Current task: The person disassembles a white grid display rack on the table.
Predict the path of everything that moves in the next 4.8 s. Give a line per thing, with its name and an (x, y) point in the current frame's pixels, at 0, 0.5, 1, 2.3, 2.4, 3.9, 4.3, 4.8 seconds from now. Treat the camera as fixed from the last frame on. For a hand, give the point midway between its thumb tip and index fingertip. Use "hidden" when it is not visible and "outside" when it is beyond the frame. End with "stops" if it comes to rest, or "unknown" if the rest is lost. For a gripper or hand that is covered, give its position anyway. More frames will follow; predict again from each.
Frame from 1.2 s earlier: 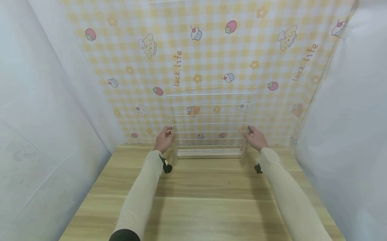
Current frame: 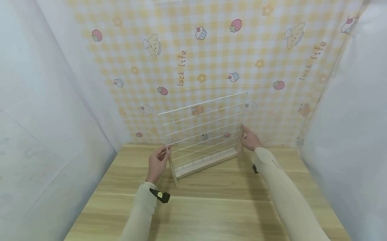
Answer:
white wire grid panel: (205, 137) (202, 139) (202, 139) (202, 138) (202, 138) (201, 119) (200, 114) (198, 106)
left hand: (168, 150) (167, 156) (167, 158) stops
right hand: (240, 131) (236, 130) (219, 133) (211, 131) (211, 130) (213, 111) (212, 105) (214, 94)

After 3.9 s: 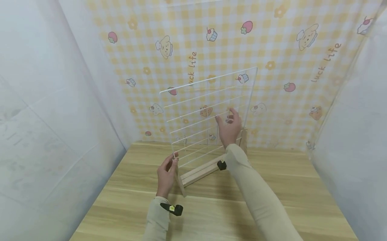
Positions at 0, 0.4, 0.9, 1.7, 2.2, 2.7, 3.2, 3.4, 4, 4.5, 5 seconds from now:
white wire grid panel: (209, 119) (208, 114) (207, 106) (237, 112) (254, 129) (257, 146) (259, 158) (259, 162) (261, 173) (261, 177) (258, 180)
wooden rack base: (211, 167) (211, 167) (212, 167) (212, 167) (212, 167) (212, 167) (210, 168) (210, 167) (206, 169) (204, 171) (202, 171)
left hand: (174, 157) (174, 157) (174, 158) (175, 158) (175, 158) (175, 158) (175, 161) (174, 163) (173, 169) (173, 176) (175, 181)
right hand: (221, 111) (221, 106) (223, 95) (249, 102) (263, 117) (263, 131) (262, 143) (261, 146) (258, 157) (256, 160) (251, 165)

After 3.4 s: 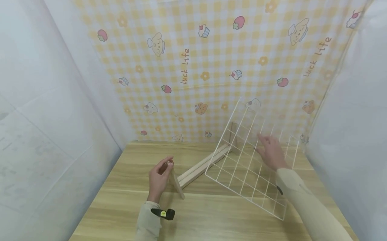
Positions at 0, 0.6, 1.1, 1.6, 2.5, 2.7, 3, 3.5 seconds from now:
white wire grid panel: (255, 157) (257, 168) (256, 172) (254, 175) stops
wooden rack base: (206, 165) (202, 167) (200, 168) (198, 169) (200, 169) (200, 168) (200, 166) (202, 165)
left hand: (170, 162) (169, 168) (169, 175) (172, 179) (183, 186) (185, 186) (189, 184) (196, 183)
right hand: (256, 142) (253, 152) (251, 156) (246, 161) (244, 163) stops

